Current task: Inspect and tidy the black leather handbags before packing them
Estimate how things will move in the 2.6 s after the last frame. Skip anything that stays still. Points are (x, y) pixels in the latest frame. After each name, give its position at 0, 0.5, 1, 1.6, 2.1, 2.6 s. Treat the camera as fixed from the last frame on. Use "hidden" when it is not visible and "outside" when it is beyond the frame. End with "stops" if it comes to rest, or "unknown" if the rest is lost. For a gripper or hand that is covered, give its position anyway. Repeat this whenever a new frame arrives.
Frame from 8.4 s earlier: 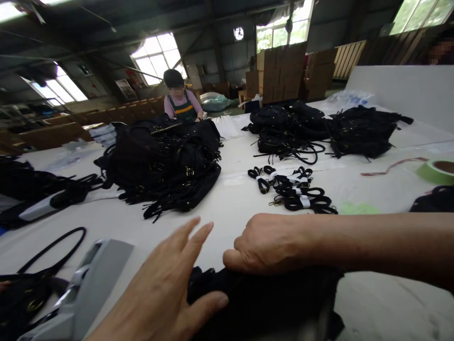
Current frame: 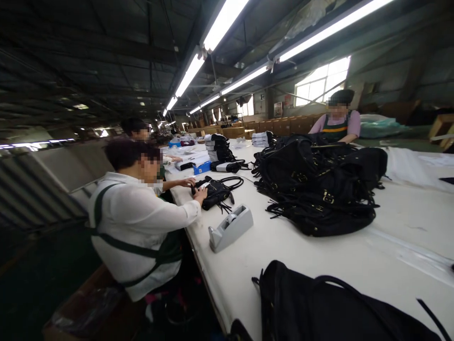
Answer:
black handbag with gold buckles: hidden (375, 326) (377, 326) (371, 336) outside outside

